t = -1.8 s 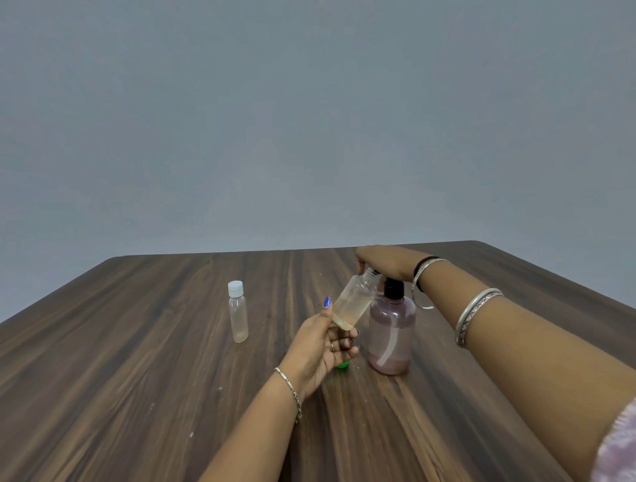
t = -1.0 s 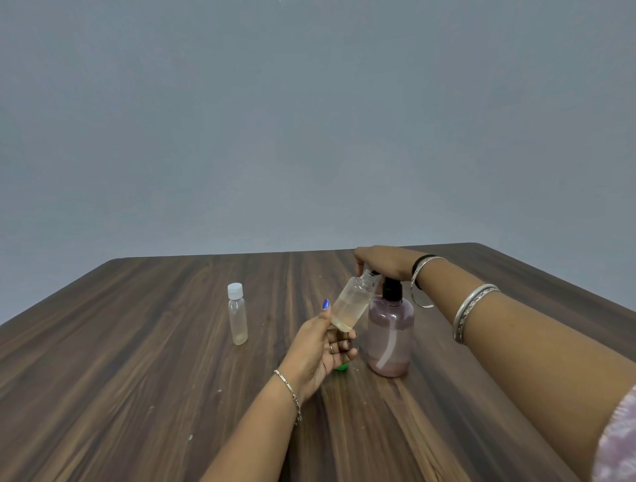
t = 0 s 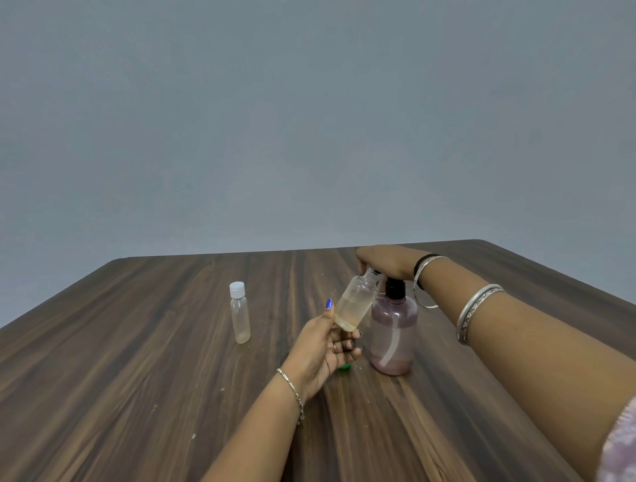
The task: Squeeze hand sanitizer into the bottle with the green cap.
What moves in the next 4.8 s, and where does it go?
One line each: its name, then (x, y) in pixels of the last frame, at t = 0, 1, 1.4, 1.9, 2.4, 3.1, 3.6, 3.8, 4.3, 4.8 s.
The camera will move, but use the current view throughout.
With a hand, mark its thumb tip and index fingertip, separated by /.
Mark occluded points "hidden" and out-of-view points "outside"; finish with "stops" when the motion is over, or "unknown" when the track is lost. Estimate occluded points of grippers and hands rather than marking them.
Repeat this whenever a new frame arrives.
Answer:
right hand: (360, 257)/(363, 273) (360, 251)/(363, 266) (361, 254)/(364, 269) (361, 251)/(365, 264) (361, 253)/(363, 265) (359, 249)/(360, 264) (360, 249)/(361, 265) (360, 251)/(361, 265) (360, 252)/(359, 266) (356, 249)/(355, 263)

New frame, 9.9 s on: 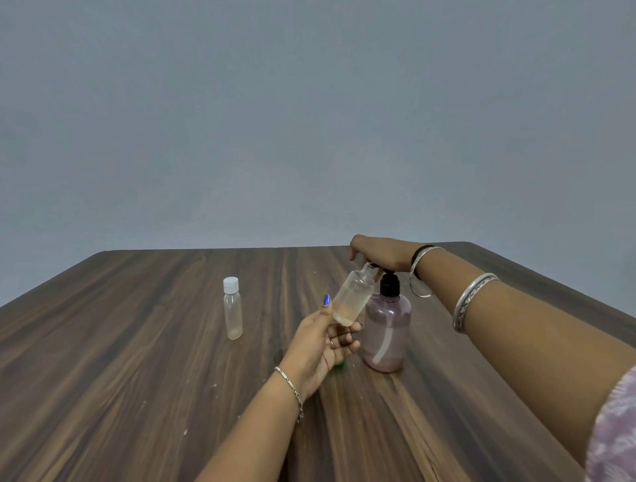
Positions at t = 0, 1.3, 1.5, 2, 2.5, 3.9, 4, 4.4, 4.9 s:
left hand: (332, 299)/(354, 310) (335, 298)/(356, 309) (334, 303)/(354, 313) (355, 315)/(361, 308) (350, 323)/(353, 303) (351, 323)/(353, 303) (353, 322)/(355, 303) (353, 319)/(353, 300) (353, 317)/(353, 298)

